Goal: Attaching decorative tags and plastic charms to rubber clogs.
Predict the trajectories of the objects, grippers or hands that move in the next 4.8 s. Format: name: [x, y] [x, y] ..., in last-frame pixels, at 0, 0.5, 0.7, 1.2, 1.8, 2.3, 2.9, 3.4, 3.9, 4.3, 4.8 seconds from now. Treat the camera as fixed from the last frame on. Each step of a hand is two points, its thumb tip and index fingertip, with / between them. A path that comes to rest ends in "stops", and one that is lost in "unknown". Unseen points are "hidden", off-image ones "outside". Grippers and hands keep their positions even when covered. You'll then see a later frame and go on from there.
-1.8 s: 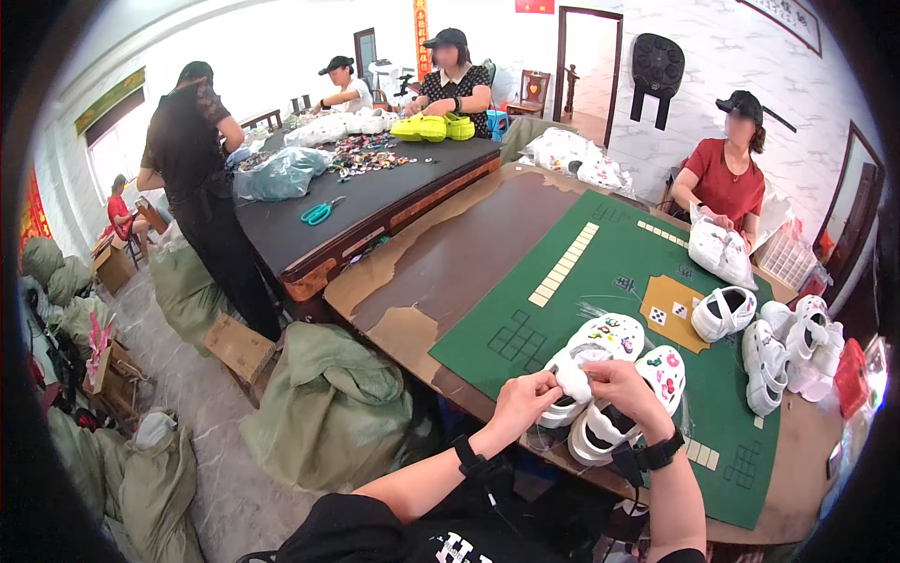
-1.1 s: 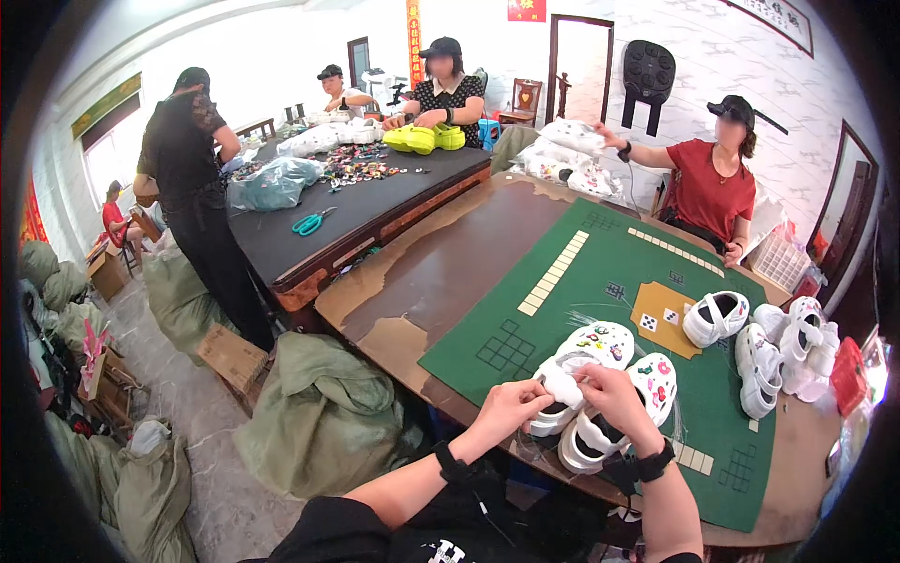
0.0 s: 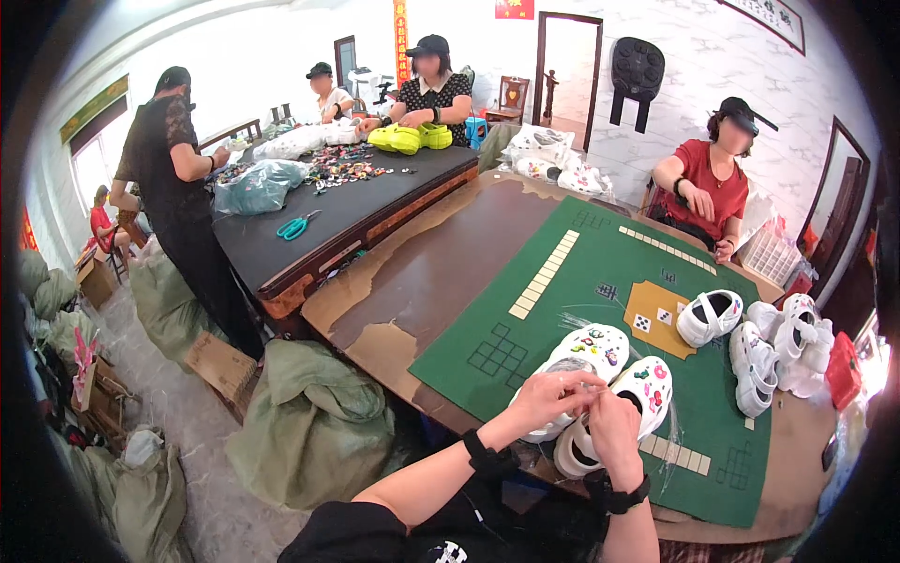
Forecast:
left hand: [589, 392]/[598, 378] [586, 379]/[590, 382] [582, 378]/[581, 381] [582, 377]/[578, 379] [583, 389]/[582, 386] [582, 391]/[584, 388] [582, 391]/[582, 389] [576, 388]/[580, 385] [580, 385]/[583, 383] [576, 389]/[578, 387] [563, 388]/[566, 388]
right hand: [593, 392]/[594, 405] [595, 394]/[602, 378] [603, 397]/[604, 386] [602, 394]/[604, 384] [598, 396]/[601, 394] [598, 395]/[600, 400] [601, 393]/[603, 400] [600, 394]/[603, 401] [596, 396]/[599, 402] [601, 393]/[604, 398] [587, 394]/[592, 398]

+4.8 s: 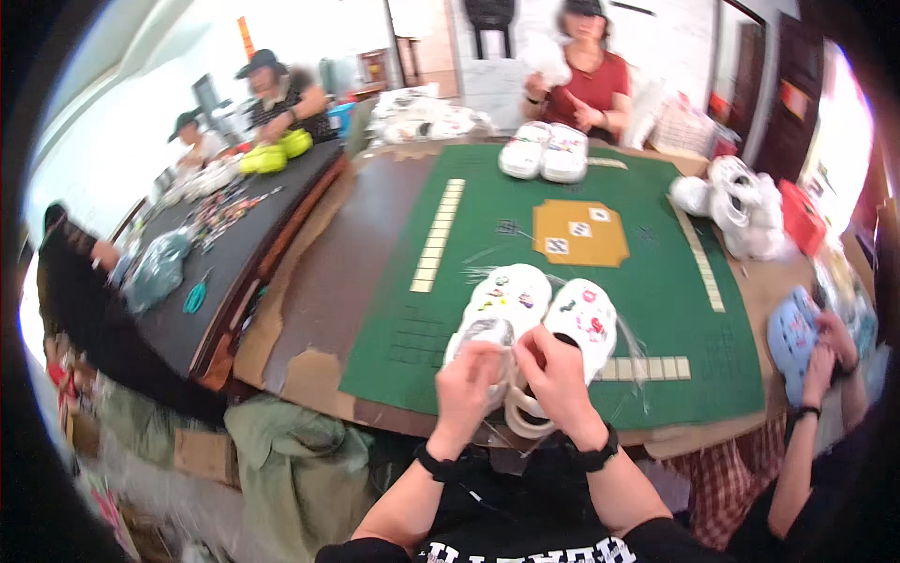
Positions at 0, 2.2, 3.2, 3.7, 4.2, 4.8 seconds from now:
thin clear plastic tag fastener: [508, 348] [531, 352] [502, 352] [505, 352] [497, 356] [505, 352]
left hand: [486, 354]/[491, 353] [511, 356]/[515, 349] [489, 360]/[494, 357] stops
right hand: [512, 353]/[520, 355] [541, 348]/[546, 354] [511, 359]/[515, 356] stops

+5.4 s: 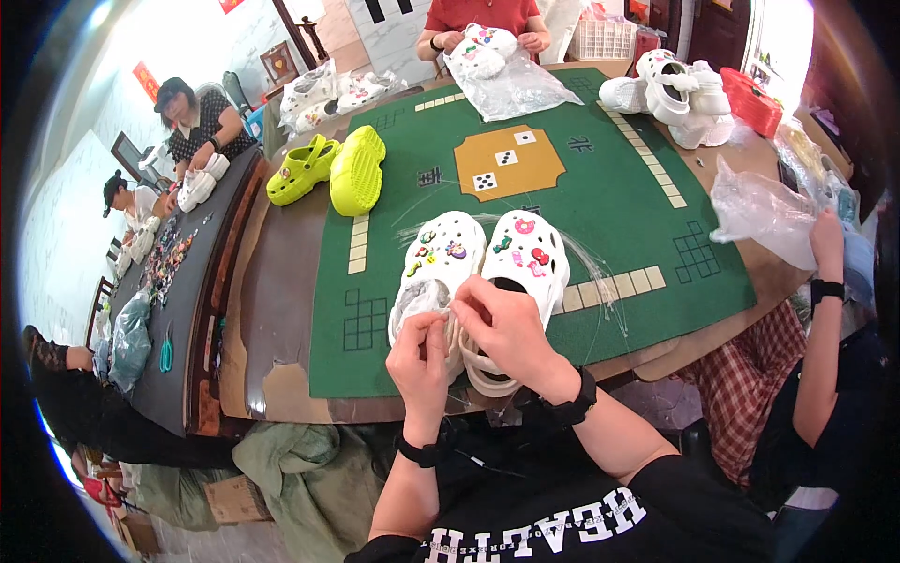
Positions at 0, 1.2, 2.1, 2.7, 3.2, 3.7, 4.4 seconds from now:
thin clear plastic tag fastener: [449, 310] [436, 320] [440, 315] [444, 310] [422, 319] [415, 316] [427, 314]
left hand: [434, 324]/[437, 320] [431, 323]/[434, 322] [432, 324]/[435, 322] [425, 326]/[430, 323] [413, 326]/[419, 324] [411, 322]/[415, 321] [412, 329]/[410, 322]
right hand: [453, 313]/[461, 313] [450, 317]/[458, 315] [448, 319]/[456, 315] [450, 311]/[457, 313] [438, 323]/[445, 322] [436, 318]/[441, 314] [437, 323]/[437, 316]

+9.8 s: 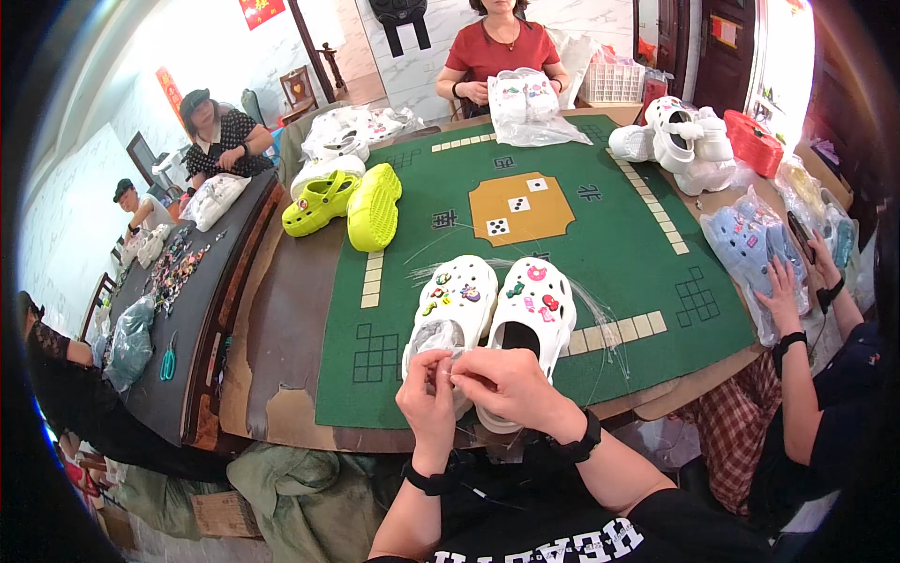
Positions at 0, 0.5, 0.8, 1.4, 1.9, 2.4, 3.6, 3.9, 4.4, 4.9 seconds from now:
thin clear plastic tag fastener: [450, 363] [452, 362] [459, 351] [458, 352] [458, 353] [459, 350] [456, 356] [462, 352] [209, 413] [210, 470]
left hand: [447, 359]/[444, 355] [448, 358]/[447, 356] [443, 363]/[445, 361] [444, 362]/[445, 358] [445, 364]/[445, 360] [443, 363]/[442, 359] [444, 361]/[445, 358] [447, 361]/[448, 358] [227, 412]/[231, 405] [219, 470]/[222, 462]
right hand: [461, 376]/[462, 369] [461, 374]/[461, 366] [473, 353]/[479, 353] [469, 361]/[471, 355] [473, 355]/[476, 353] [473, 352]/[479, 349] [467, 367]/[469, 364] [469, 362]/[474, 358] [484, 351]/[479, 323] [466, 391]/[456, 377]

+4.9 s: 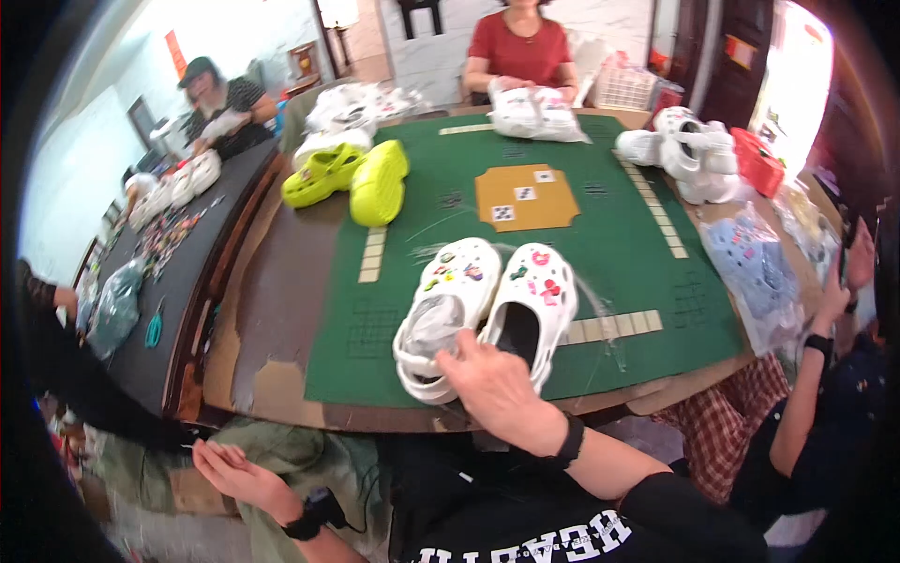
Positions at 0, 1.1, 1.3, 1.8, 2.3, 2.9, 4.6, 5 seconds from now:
white clog with multicolored cartoon charms: [447, 312] [636, 214] stops
white clog with pink charms: [530, 312] [681, 226] stops
thin clear plastic tag fastener: [191, 446] [365, 364] [374, 361] [406, 358] hidden hidden hidden hidden
lime green clog: [378, 183] [378, 183] [378, 183] [378, 183] [378, 183] [376, 188] [334, 369] [360, 366]
left hand: [200, 446]/[204, 438] [366, 373]/[371, 371] [373, 373]/[378, 370] [420, 371]/[420, 365] [371, 246]/[354, 232] [375, 215]/[344, 189] [329, 325]/[316, 312] [359, 345]/[342, 316]
right hand: [462, 374]/[453, 359] [669, 234]/[664, 217] [642, 250]/[628, 226] [481, 422]/[464, 409] [548, 370]/[542, 363] [544, 381]/[538, 371] [549, 368]/[542, 361] [551, 365]/[543, 361]

